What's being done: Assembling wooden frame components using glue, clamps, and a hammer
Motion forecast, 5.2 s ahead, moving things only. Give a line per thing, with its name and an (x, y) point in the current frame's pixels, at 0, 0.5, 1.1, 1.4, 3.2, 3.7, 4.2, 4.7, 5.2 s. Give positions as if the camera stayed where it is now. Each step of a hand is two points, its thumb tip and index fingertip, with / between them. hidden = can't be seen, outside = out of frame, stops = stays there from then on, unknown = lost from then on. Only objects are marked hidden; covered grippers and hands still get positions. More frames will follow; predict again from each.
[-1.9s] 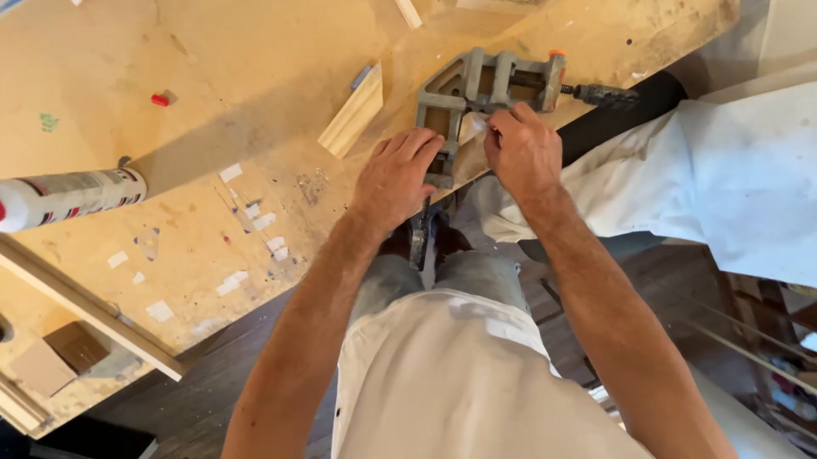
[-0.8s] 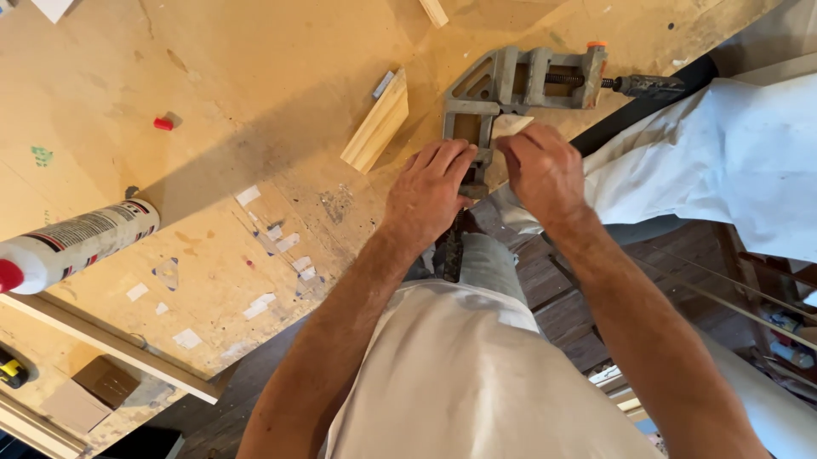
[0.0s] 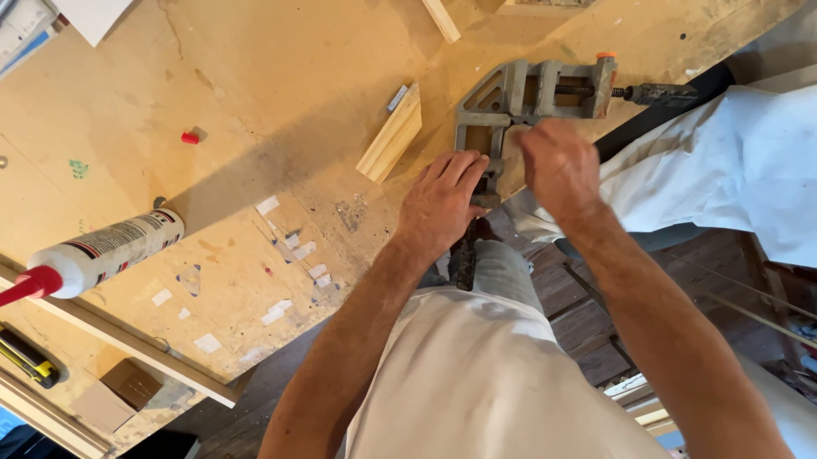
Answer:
small flat metal blade: hidden hidden (471, 194) (441, 202) (295, 136) stops
left hand: (480, 214)/(487, 160) (481, 215)/(485, 161) (482, 222)/(466, 183) (439, 222)/(431, 201) (270, 352)/(278, 348) (276, 343)/(283, 340) (234, 373)/(236, 375) (189, 408)/(201, 400) (294, 419)/(298, 408)
right hand: (519, 140)/(521, 149) (521, 150)/(520, 159) (475, 207)/(477, 187) (445, 226)/(445, 208) unknown

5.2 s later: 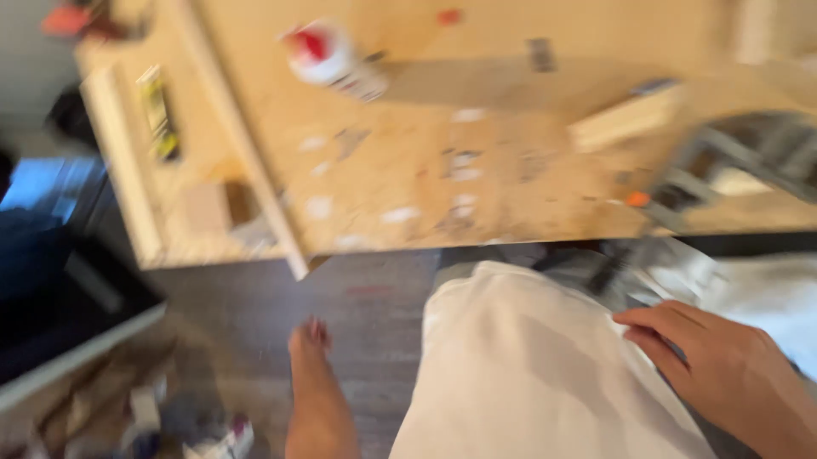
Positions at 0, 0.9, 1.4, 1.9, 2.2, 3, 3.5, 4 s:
L-shaped wooden frame half: (237, 134) (237, 134) (237, 134) (237, 134) (237, 134) (237, 134) (251, 153) (211, 322)
long mitered wooden strip: outside outside outside outside outside (677, 174) (473, 124) (634, 183)
left hand: (307, 317)/(314, 310) (452, 282)/(466, 314) (540, 266)/(542, 261) (503, 223)/(523, 247) (480, 218)/(487, 203) (312, 234)/(321, 233) (294, 248)/(284, 244) (278, 384)/(260, 364)
right hand: (635, 333)/(624, 317) outside (751, 41)/(798, 3) (758, 31)/(753, 19) outside/(796, 16) (699, 125)/(670, 91) (604, 238)/(591, 230) (622, 220)/(605, 187)

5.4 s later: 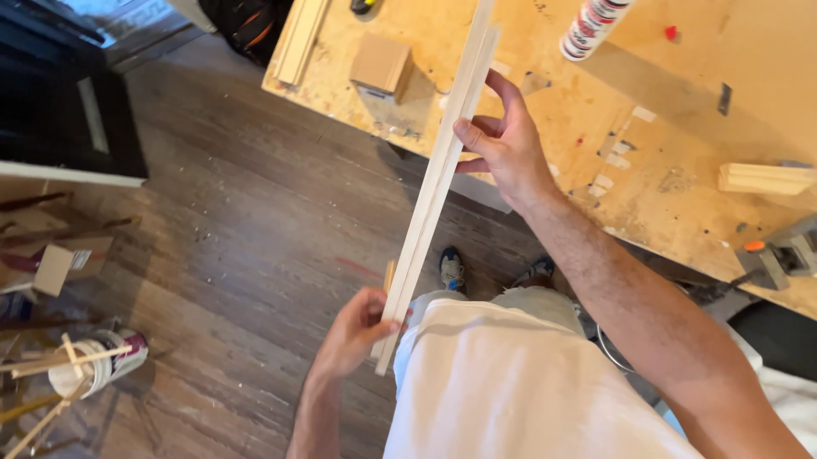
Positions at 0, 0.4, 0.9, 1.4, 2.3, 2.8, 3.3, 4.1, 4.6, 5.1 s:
L-shaped wooden frame half: (438, 166) (441, 216) (451, 237) (455, 242) (538, 200) (542, 211) (559, 185) (448, 46) (489, 18) (480, 64)
long mitered wooden strip: (438, 198) (441, 252) (467, 247) (472, 251) (542, 211) (546, 223) (575, 198) (753, 329) outside (687, 151)
left hand: (400, 324)/(392, 311) (416, 313)/(413, 298) (437, 304)/(440, 270) (441, 311)/(443, 278) (462, 271)/(475, 242) (464, 283)/(480, 250) (461, 274)/(461, 266) (418, 175)/(420, 166) (471, 123)/(472, 130) (487, 143)/(483, 152)
right hand: (454, 126)/(482, 79) (465, 173)/(496, 122) (503, 163)/(535, 106) (511, 166)/(531, 124) unknown

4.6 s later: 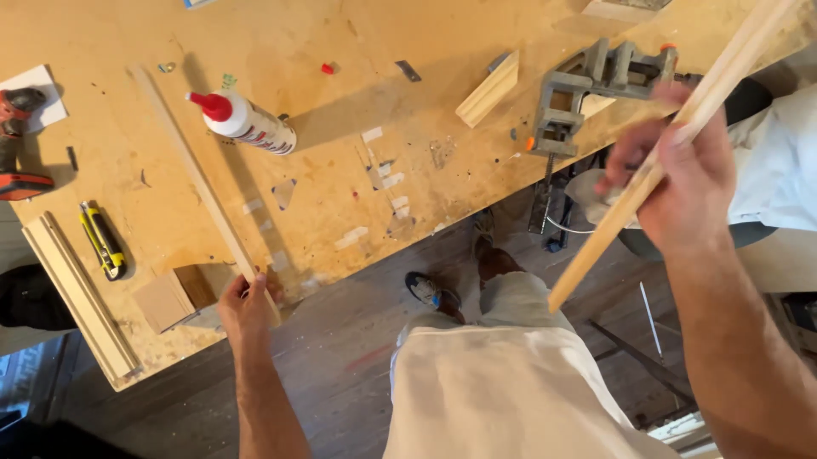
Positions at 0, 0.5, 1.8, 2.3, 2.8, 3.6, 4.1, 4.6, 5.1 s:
L-shaped wooden frame half: (202, 189) (226, 221) (192, 450) outside outside outside outside outside outside
long mitered wooden strip: (664, 153) (421, 167) stops
short mitered wooden strip: hidden hidden (440, 108) (274, 278) outside outside outside outside (232, 450)
left hand: (262, 277)/(270, 277) (277, 294)/(285, 295) outside/(1, 455) outside outside outside outside/(203, 458) outside outside
right hand: (625, 150)/(618, 156) (435, 115)/(441, 88) (453, 143)/(433, 127) (372, 336)/(344, 322) outside outside outside outside (322, 443)/(312, 426)

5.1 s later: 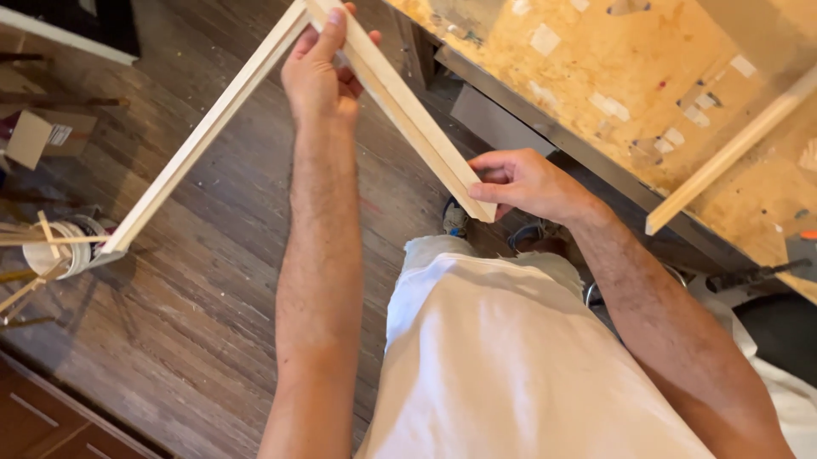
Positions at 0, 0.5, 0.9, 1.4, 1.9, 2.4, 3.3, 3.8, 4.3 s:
L-shaped wooden frame half: (223, 108) (237, 101) (236, 76) (442, 34) (556, 53) outside outside stops
long mitered wooden strip: (734, 149) (734, 149) (734, 149) (734, 149) (734, 149) (734, 149) (802, 107) (771, 115) (787, 32)
short mitered wooden strip: (408, 105) (404, 104) (384, 98) (668, 85) (785, 182) (747, 232) (631, 181) (714, 138) outside
left hand: (341, 12)/(341, 13) (337, 14)/(337, 13) (308, 11)/outside (490, 222)/(531, 201) (489, 194)/(501, 178) (480, 105)/(476, 87) (661, 198)/(658, 175) (729, 150)/(701, 145) outside
right hand: (469, 193)/(454, 175) (469, 197)/(459, 182) (461, 194)/(457, 181) (598, 211)/(598, 192) (666, 275)/(663, 262) (656, 301)/(651, 290) (700, 195)/(745, 173) (753, 145)/(744, 153) (711, 153)/(729, 143)

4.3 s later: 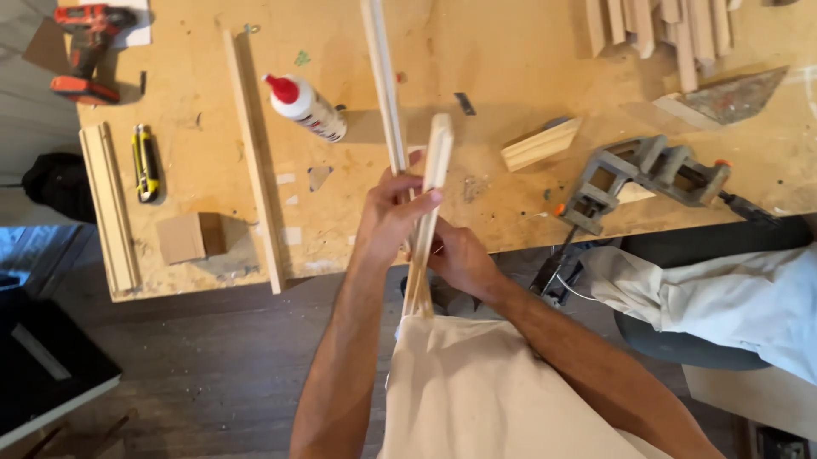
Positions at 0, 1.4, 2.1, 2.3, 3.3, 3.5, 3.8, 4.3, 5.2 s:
long mitered wooden strip: (396, 147) (410, 129) (358, 173) (370, 170) (355, 355) (372, 377) (393, 376) (424, 303) (426, 310)
short mitered wooden strip: (428, 204) (502, 225) (461, 163) (438, 187) (400, 344) (406, 359) (439, 349) (447, 299) (449, 302)
left hand: (446, 199)/(434, 185) (402, 216)/(411, 198) (367, 205)/(364, 176) (377, 204)/(379, 180) (327, 347)/(337, 352) (350, 388)/(351, 402) (407, 387)/(396, 377) (415, 354)/(414, 351) (411, 345)/(424, 333)
right hand: (415, 253)/(423, 234) (504, 220)/(516, 211) (442, 250)/(441, 216) (429, 259)/(424, 227) (414, 364)/(409, 344) (414, 382)/(407, 361) (422, 380)/(417, 347) (451, 297)/(448, 271) (456, 285)/(454, 268)

